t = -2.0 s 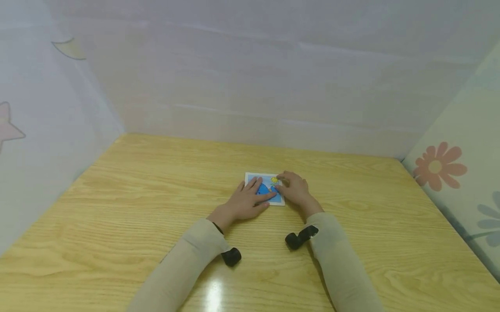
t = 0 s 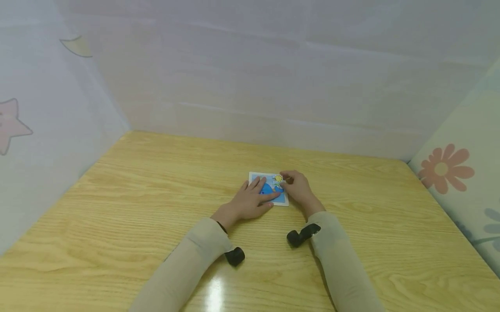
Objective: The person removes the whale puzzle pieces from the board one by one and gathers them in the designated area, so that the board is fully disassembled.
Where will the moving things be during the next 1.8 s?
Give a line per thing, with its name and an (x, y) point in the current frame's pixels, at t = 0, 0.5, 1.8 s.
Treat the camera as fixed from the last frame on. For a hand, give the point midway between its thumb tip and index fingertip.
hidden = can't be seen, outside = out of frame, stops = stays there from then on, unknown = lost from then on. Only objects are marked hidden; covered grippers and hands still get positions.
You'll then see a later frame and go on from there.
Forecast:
puzzle piece with yellow figure: (278, 179) (278, 179) (296, 171)
right hand: (274, 178) (275, 177) (292, 171)

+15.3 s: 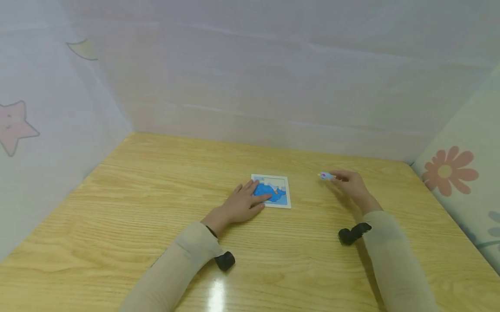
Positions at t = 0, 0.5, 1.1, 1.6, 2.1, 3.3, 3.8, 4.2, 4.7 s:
right hand: (323, 176) (325, 179) (322, 183) (321, 183) (322, 181) (309, 171) (288, 168) (274, 170) (263, 175)

